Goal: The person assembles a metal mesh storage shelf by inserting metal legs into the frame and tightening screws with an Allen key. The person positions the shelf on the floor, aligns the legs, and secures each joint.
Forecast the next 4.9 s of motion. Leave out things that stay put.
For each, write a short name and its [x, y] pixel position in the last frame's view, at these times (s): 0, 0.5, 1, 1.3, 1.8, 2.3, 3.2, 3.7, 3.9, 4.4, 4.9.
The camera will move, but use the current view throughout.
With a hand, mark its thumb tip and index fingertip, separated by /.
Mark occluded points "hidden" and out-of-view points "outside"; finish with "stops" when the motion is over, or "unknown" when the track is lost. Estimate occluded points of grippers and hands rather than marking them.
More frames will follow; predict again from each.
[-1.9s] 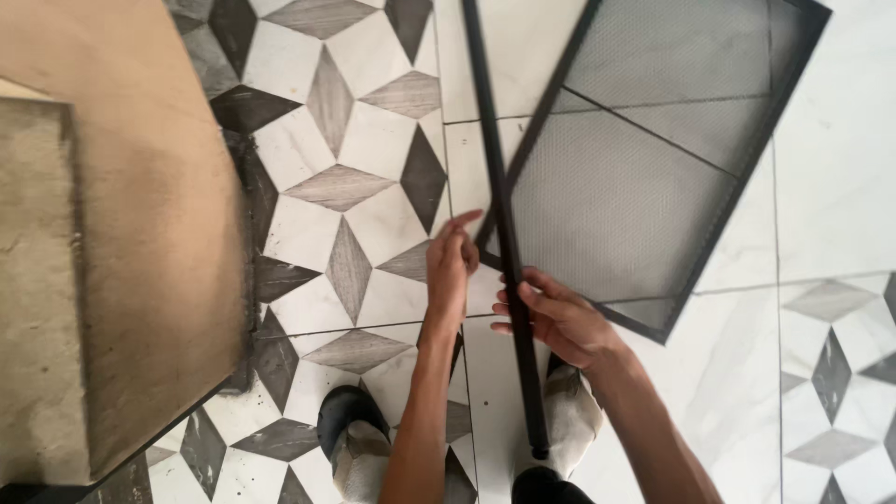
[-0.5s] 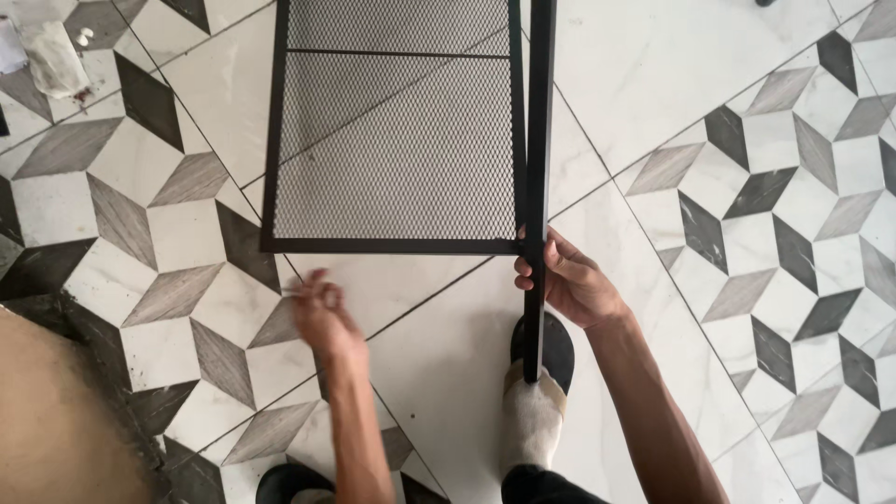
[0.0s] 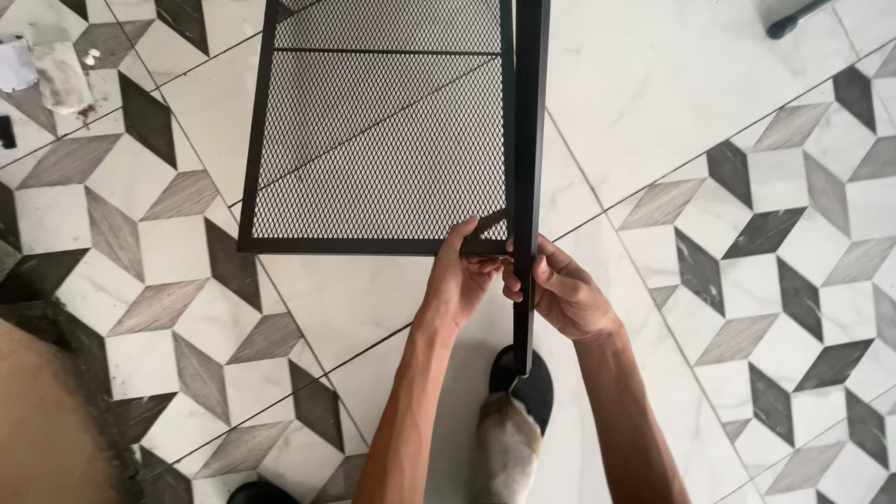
black metal mesh shelf panel: [385, 91] [395, 65] [406, 64] [405, 63] [406, 64] [397, 41] [391, 35] [389, 29] [387, 24] stops
long black metal leg: [528, 154] [658, 141] [669, 142] [716, 153] [677, 138] [743, 118] [742, 210] [745, 130] [746, 114] [699, 68] [687, 73]
small dark screw: hidden [550, 242] hidden hidden hidden hidden hidden [556, 183] [550, 182] hidden hidden
left hand: [471, 216]/[478, 245] [497, 202]/[519, 192] [504, 198]/[503, 223] [510, 198]/[507, 233] [507, 202]/[497, 235] [514, 176]/[499, 220] [538, 166]/[518, 209] [531, 162]/[512, 195] [528, 158]/[505, 192] [528, 146]/[505, 180] [528, 145]/[512, 182]
right hand: [542, 258]/[512, 243] [576, 261]/[555, 232] [565, 255]/[557, 223] [560, 256]/[562, 217] [561, 255]/[567, 220] [565, 226]/[571, 195] [560, 219]/[562, 198] [552, 210]/[559, 181] [550, 204]/[556, 178] [551, 193]/[563, 174] [558, 193]/[563, 176]

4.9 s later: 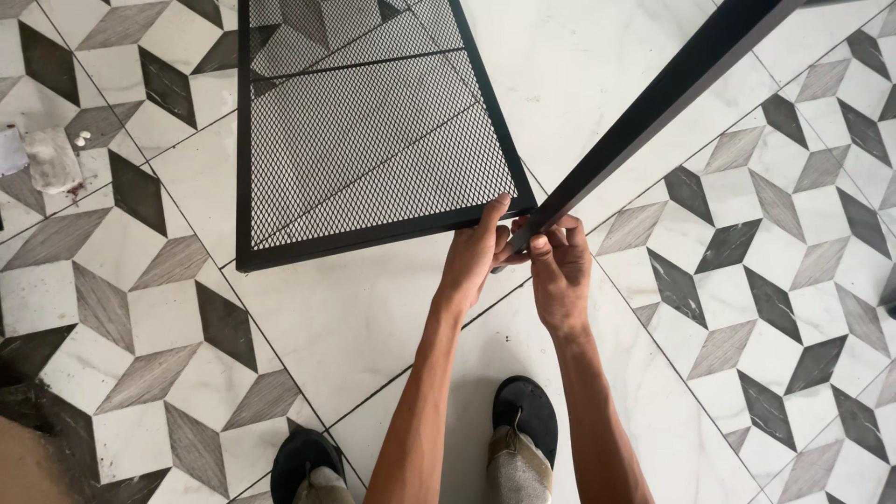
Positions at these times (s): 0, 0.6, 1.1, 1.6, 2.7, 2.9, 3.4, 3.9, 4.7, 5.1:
long black metal leg: [641, 123] [643, 137] [630, 149] [636, 154] [674, 127] [682, 130] [695, 149] [695, 155] [708, 168] [711, 173]
left hand: [506, 196]/[494, 231] [509, 205]/[495, 243] [508, 206]/[495, 250] [508, 205]/[493, 255] [520, 218]/[502, 246] [518, 219]/[498, 249] [511, 215]/[496, 244] [509, 212]/[500, 238] [516, 217]/[496, 249] [521, 211]/[501, 245]
right hand: [539, 238]/[542, 221] [553, 242]/[561, 234] [563, 245]/[569, 241] [571, 252]/[574, 243] [562, 250]/[568, 243] [553, 254]/[562, 248] [542, 250]/[554, 247] [539, 245]/[551, 247] [552, 248]/[560, 253] [557, 240]/[561, 243]

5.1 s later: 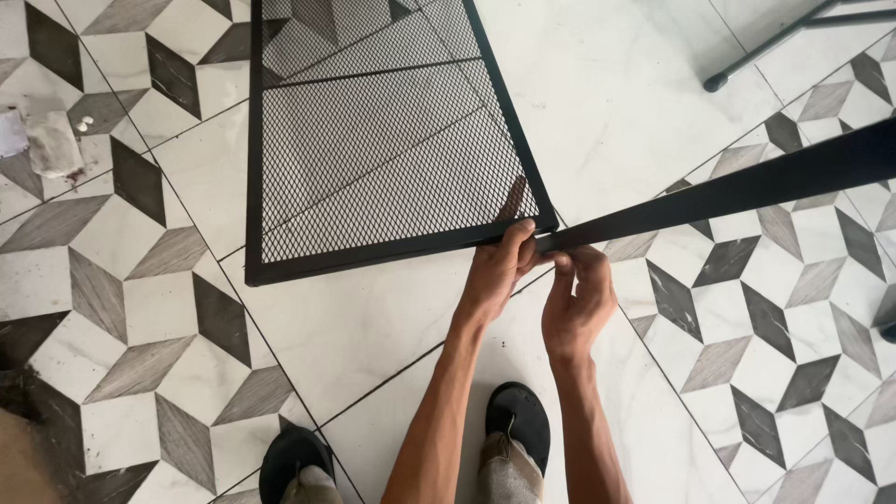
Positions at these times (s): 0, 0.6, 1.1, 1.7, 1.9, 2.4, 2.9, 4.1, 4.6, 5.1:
black metal mesh shelf panel: [382, 106] [390, 110] [386, 111] [398, 116] [397, 111] [386, 120] [391, 120] [411, 138] [445, 128] [470, 145]
long black metal leg: [721, 196] [719, 194] [674, 352] [708, 334] [721, 292] [677, 156] [675, 155] [619, 234] [623, 291] [633, 283]
silver Allen key: hidden hidden hidden hidden hidden hidden hidden hidden [411, 272] [451, 294]
small dark screw: hidden hidden hidden [571, 251] [566, 270] [526, 287] hidden hidden hidden hidden
left hand: [530, 224]/[509, 257] [534, 225]/[516, 260] [543, 224]/[532, 256] [563, 219]/[555, 252] [556, 219]/[552, 245] [523, 240]/[533, 247] [528, 237]/[536, 256] [341, 285]/[360, 297] [445, 279]/[457, 258] [493, 297]/[496, 308]
right hand: [565, 255]/[569, 257] [556, 256]/[572, 258] [558, 264]/[572, 254] [602, 262]/[613, 259] [603, 264]/[612, 265] [544, 249]/[558, 241] [535, 282]/[549, 241] [572, 290]/[577, 267] [558, 343]/[569, 319] [532, 362]/[537, 333]

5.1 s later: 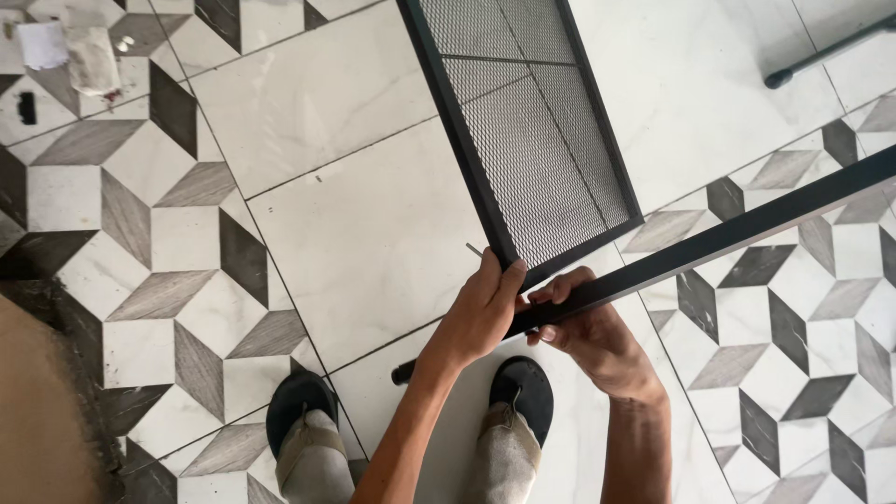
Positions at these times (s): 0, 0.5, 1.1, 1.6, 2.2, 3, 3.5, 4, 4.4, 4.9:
black metal mesh shelf panel: [518, 98] [538, 107] [552, 94] [561, 84] [556, 71] [535, 66] stops
long black metal leg: [665, 263] [674, 287] [674, 274] [675, 248] [679, 204] [670, 217] [665, 203] [665, 197] stops
silver Allen key: [475, 251] [498, 250] hidden hidden hidden [495, 208] [494, 202] stops
small dark screw: hidden [559, 295] [579, 273] [569, 258] [551, 248] [535, 255] [526, 259] hidden hidden hidden
left hand: [517, 259]/[518, 272] [543, 254]/[545, 292] [571, 216]/[558, 275] [543, 192]/[521, 257] [529, 193]/[544, 243] [508, 204]/[523, 239] [508, 202]/[517, 236] [503, 197]/[516, 229] [502, 196]/[508, 233] [499, 197]/[515, 229]
right hand: [546, 329]/[556, 301] [564, 327]/[571, 297] [582, 305]/[610, 269] [578, 294]/[604, 250] [563, 279]/[573, 236] [542, 264]/[542, 242] [535, 261]/[538, 235] [531, 259]/[533, 248] [528, 257]/[526, 260] [529, 253]/[524, 267]

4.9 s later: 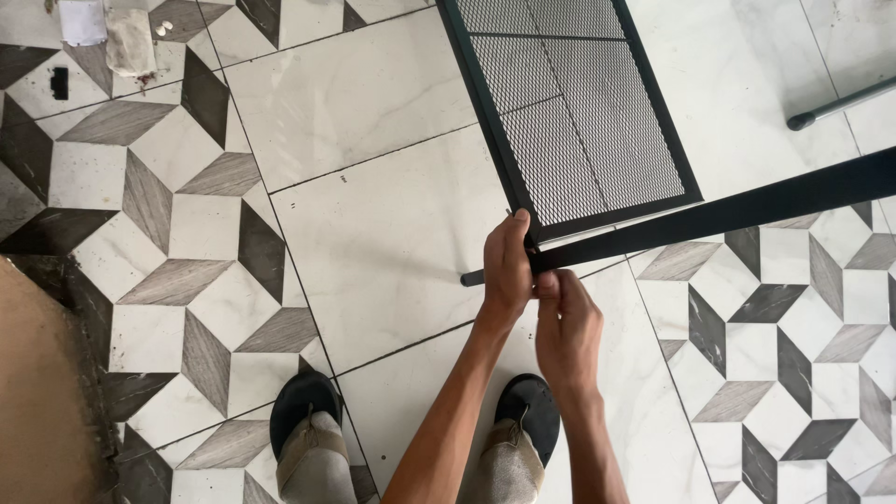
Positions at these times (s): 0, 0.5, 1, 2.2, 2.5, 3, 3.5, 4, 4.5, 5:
long black metal leg: [689, 224] [689, 225] [692, 227] [691, 200] [695, 187] [693, 206] [693, 180] [695, 184] [689, 166] [695, 180]
silver Allen key: [510, 213] [510, 213] [510, 217] hidden hidden hidden [551, 286] [530, 288] [532, 286] [583, 279]
left hand: [519, 213]/[533, 246] [519, 216]/[534, 246] [520, 213]/[533, 246] [509, 211]/[524, 240] [504, 211]/[523, 238] [509, 209]/[526, 243] [514, 204]/[527, 239] [512, 210]/[521, 244] [509, 207]/[516, 245] [513, 208]/[529, 226]
right hand: [547, 273]/[539, 286] [550, 272]/[529, 289] [542, 279]/[543, 282] [528, 232]/[500, 232] [528, 227]/[516, 237] [539, 219]/[522, 220] [548, 297]/[535, 296] [529, 301]/[526, 303] [532, 300]/[535, 304] [585, 292]/[566, 299]

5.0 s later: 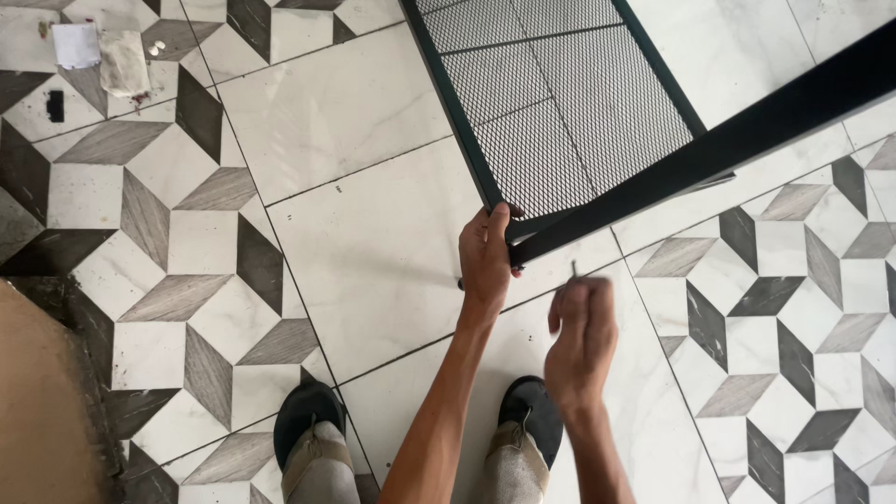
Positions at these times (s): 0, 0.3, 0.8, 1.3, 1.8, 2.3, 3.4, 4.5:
long black metal leg: [679, 171] [682, 182] [676, 183] [672, 196] [676, 190] stops
silver Allen key: [574, 272] [611, 242] [615, 265] [621, 275] [560, 292] [523, 283] [576, 267] [539, 284]
left hand: [502, 205]/[519, 223] [505, 205]/[523, 224] [506, 208]/[523, 209] [512, 216]/[519, 215] [514, 213]/[519, 215] [512, 216]/[517, 214] [512, 220]/[518, 217] [518, 215]/[523, 215]
right hand: [576, 285]/[558, 293] [620, 248]/[579, 239] [550, 251]/[581, 270] [555, 249]/[577, 242] [544, 298]/[556, 320] [523, 280]/[531, 288] [537, 273]/[546, 285] [525, 274]/[542, 286]

